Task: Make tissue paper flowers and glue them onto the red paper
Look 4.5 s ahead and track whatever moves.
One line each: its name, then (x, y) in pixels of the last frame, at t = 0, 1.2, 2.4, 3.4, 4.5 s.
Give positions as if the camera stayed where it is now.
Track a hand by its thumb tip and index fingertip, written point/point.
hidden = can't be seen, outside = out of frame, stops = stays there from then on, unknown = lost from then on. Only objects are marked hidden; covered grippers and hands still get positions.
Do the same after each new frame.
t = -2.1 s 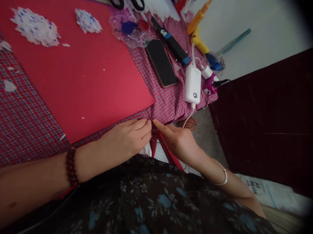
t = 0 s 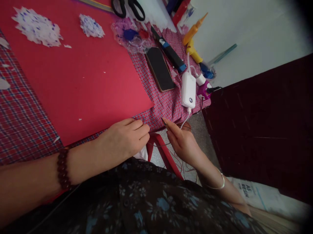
clear plastic palette with blue and red paint: (131, 36) (131, 36) (131, 36) (131, 36) (134, 29)
left hand: (143, 136)/(141, 142) (111, 144)/(122, 142) (9, 119)/(40, 122) (47, 30)/(52, 31) (143, 50)/(140, 55)
right hand: (168, 132)/(161, 120) (183, 45)/(178, 54) (149, 69)/(164, 52) (80, 81)/(87, 90) (81, 87)/(78, 89)

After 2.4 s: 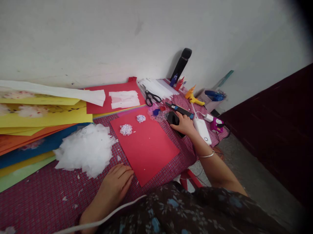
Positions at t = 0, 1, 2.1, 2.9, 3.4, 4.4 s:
clear plastic palette with blue and red paint: (157, 111) (157, 111) (159, 110) (141, 101) (139, 103) (137, 105)
left hand: (130, 175)/(135, 174) (137, 136)/(136, 133) (166, 118)/(164, 119) (139, 114)/(140, 115) (133, 114)/(134, 116) (142, 172)/(142, 180)
right hand: (171, 125)/(177, 112) (145, 149)/(148, 152) (143, 150)/(139, 150) (145, 150)/(144, 152) (145, 150)/(145, 152) (145, 150)/(147, 152)

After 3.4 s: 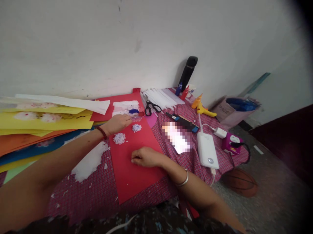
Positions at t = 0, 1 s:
left hand: (128, 123)/(130, 125) (120, 186)/(118, 195)

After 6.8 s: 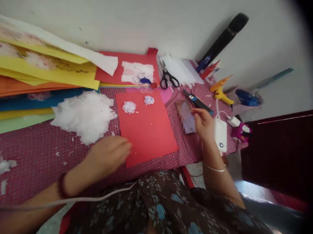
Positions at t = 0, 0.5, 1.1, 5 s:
thin wooden stick: (193, 109) (167, 106) hidden hidden
left hand: (135, 154)/(139, 150) (159, 162)/(167, 150) (157, 158)/(164, 151) unknown
right hand: (195, 115)/(192, 112) (166, 107)/(162, 107) (151, 93)/(147, 94) unknown

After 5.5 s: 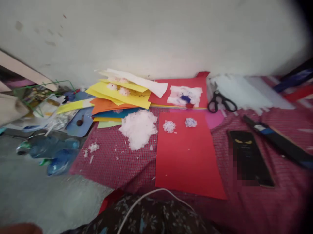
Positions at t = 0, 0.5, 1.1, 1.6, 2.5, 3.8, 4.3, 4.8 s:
black and blue utility knife: (278, 140) (278, 140) (278, 140) (278, 140) (278, 140) hidden outside outside
red pencil: hidden hidden hidden hidden hidden (270, 139) (259, 131) (292, 135)
thick black marker: hidden hidden hidden hidden (290, 132) (283, 137) stops

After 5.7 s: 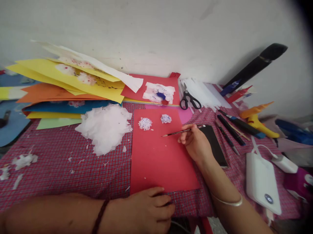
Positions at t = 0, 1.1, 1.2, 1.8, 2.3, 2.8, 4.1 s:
red pencil: (180, 132) (164, 152) (161, 168) (191, 177) (144, 161) (150, 142) (198, 201)
right hand: (191, 124)/(183, 128) (189, 130)/(179, 135) (189, 137)/(180, 143) (226, 158)/(212, 157) (158, 158)/(152, 153) (173, 141)/(164, 146) (222, 166)/(182, 142)

